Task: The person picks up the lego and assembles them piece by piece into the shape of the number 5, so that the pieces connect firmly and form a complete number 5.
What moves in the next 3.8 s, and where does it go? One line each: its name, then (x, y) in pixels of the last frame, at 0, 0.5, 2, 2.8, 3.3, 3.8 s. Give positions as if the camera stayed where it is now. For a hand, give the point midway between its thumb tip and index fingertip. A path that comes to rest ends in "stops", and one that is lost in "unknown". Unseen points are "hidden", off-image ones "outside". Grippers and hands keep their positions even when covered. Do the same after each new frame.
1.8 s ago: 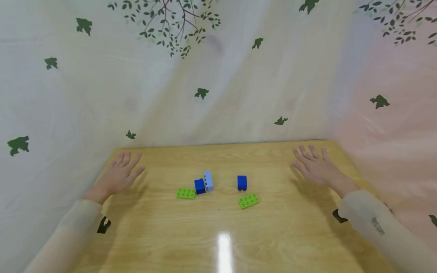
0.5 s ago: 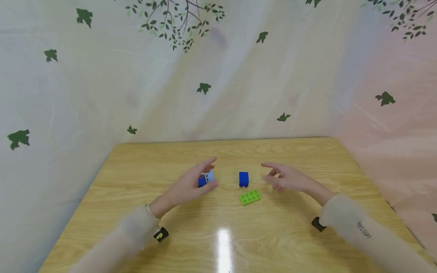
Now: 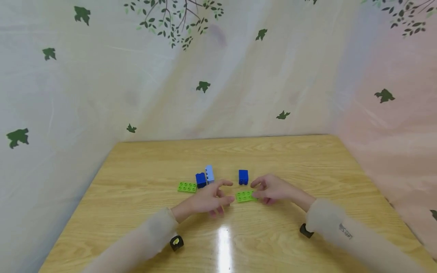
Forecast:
lime green flat lego plate: (246, 196) (235, 198) (227, 196) stops
left hand: (234, 190) (231, 196) (222, 194) stops
right hand: (252, 191) (241, 197) (241, 180) (241, 177) (241, 173) (240, 172)

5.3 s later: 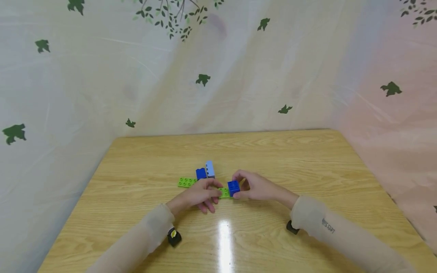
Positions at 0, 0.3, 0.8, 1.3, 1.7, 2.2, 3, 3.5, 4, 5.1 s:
light blue long lego brick: (210, 169) (210, 169) (210, 169) (210, 169) (210, 169) (210, 169) (210, 169) (210, 169) (210, 169) (216, 177)
left hand: (223, 191) (223, 191) (223, 191) (223, 191) (223, 191) (223, 192) (218, 182) (209, 170) (213, 170) (218, 178)

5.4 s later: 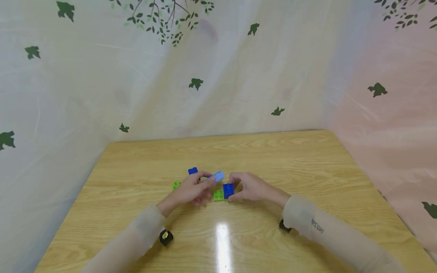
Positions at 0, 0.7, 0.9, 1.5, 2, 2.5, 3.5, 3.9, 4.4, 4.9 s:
light blue long lego brick: (215, 178) (216, 184) (216, 184) (220, 183) (222, 182) (222, 185) stops
left hand: (215, 178) (215, 181) (215, 181) (218, 181) (219, 183) (218, 182) (220, 183) (220, 184) (219, 183) (203, 169)
right hand: (230, 194) (228, 193) (228, 192) (227, 180) (229, 179) (228, 186) stops

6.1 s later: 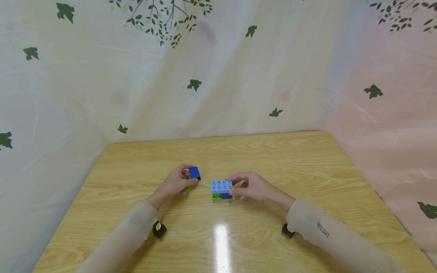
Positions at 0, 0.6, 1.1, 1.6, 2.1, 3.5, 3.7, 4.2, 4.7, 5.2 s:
dark blue square lego brick: (195, 173) (199, 164) (210, 172) (212, 175) (215, 181) stops
left hand: (197, 173) (201, 164) (210, 174) (213, 175) (217, 180) (219, 183) (219, 184) stops

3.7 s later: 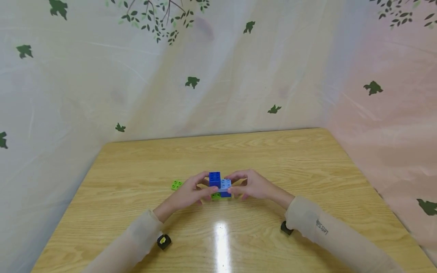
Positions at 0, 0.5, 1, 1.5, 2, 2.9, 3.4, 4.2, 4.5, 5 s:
left hand: (218, 183) (218, 186) (218, 186) (218, 186) (219, 184) (218, 185) (215, 186) (182, 182) stops

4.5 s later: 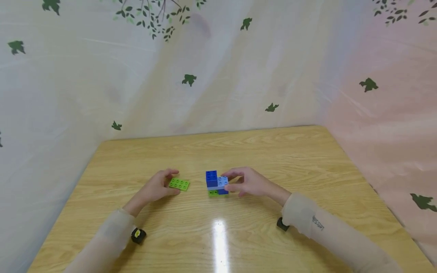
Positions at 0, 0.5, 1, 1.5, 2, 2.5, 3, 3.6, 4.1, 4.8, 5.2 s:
lime green flat lego plate: (180, 184) (183, 182) (193, 170) (208, 169) (216, 172) stops
left hand: (180, 181) (181, 183) (193, 175) (206, 174) (214, 175) (215, 175) (214, 176) (213, 173) stops

